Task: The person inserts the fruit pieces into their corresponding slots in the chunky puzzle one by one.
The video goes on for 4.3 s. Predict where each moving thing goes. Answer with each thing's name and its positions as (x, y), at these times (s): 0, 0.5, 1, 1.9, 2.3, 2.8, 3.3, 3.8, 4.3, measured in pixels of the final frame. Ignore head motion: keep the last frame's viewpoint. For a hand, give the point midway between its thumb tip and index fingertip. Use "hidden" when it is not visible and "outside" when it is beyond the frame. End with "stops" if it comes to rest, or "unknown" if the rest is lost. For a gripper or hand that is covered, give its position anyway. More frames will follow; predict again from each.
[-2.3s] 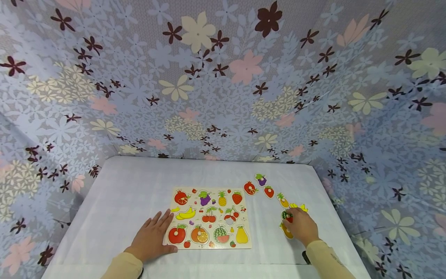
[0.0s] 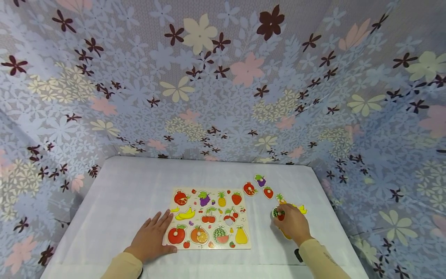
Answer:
watermelon puzzle piece: (279, 214) (250, 221) (229, 231) (220, 235) stops
right hand: (280, 215) (252, 222) (232, 232) (223, 234) (224, 235) (225, 236) (225, 235) (243, 229) (277, 229)

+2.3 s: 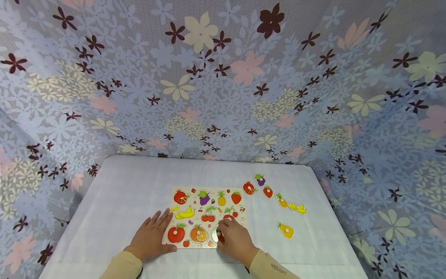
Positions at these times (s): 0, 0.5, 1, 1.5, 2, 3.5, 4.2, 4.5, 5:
yellow pear puzzle piece: (286, 230) (286, 230) (286, 230) (286, 230) hidden (283, 227) (283, 227) (281, 226) (274, 225)
right hand: (224, 234) (225, 234) (225, 234) (242, 227) (277, 228) (285, 230) (284, 229) (283, 229) (276, 227)

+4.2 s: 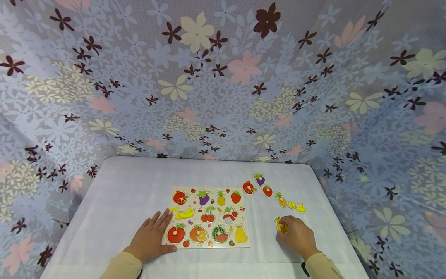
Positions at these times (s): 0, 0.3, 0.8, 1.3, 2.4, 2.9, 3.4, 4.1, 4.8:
yellow pear puzzle piece: (282, 226) (281, 225) (274, 224) (267, 224) (245, 233) (240, 234) stops
right hand: (284, 228) (283, 228) (276, 226) (269, 227) (247, 235) (242, 234) (243, 235) (243, 235) (253, 225)

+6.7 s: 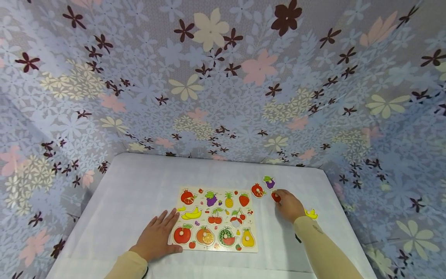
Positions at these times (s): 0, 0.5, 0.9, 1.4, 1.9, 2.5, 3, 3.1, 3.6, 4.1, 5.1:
strawberry puzzle piece: (277, 197) (276, 197) (277, 199) (276, 203) (269, 205) (257, 201) (249, 200) (249, 200) (246, 199) stops
right hand: (280, 197) (281, 197) (281, 200) (279, 204) (273, 206) (260, 203) (254, 201) (253, 201) (251, 201) stops

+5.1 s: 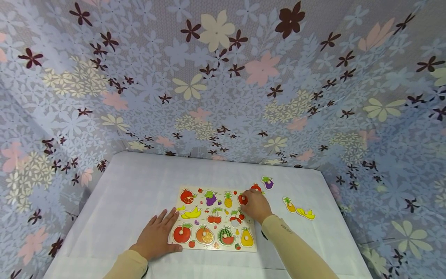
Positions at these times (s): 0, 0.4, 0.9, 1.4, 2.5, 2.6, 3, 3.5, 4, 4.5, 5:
right hand: (247, 200) (247, 200) (247, 200) (248, 200) (282, 203) (286, 204) (290, 206) stops

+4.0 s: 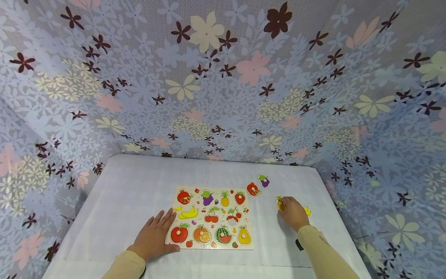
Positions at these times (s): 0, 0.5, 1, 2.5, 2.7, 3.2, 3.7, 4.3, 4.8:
pineapple puzzle piece: (281, 204) (280, 204) (280, 203) (280, 204) (280, 204) (274, 201) (250, 195) (227, 198) (225, 198)
right hand: (284, 205) (284, 205) (284, 205) (284, 205) (284, 205) (277, 202) (254, 198) (232, 201) (230, 201)

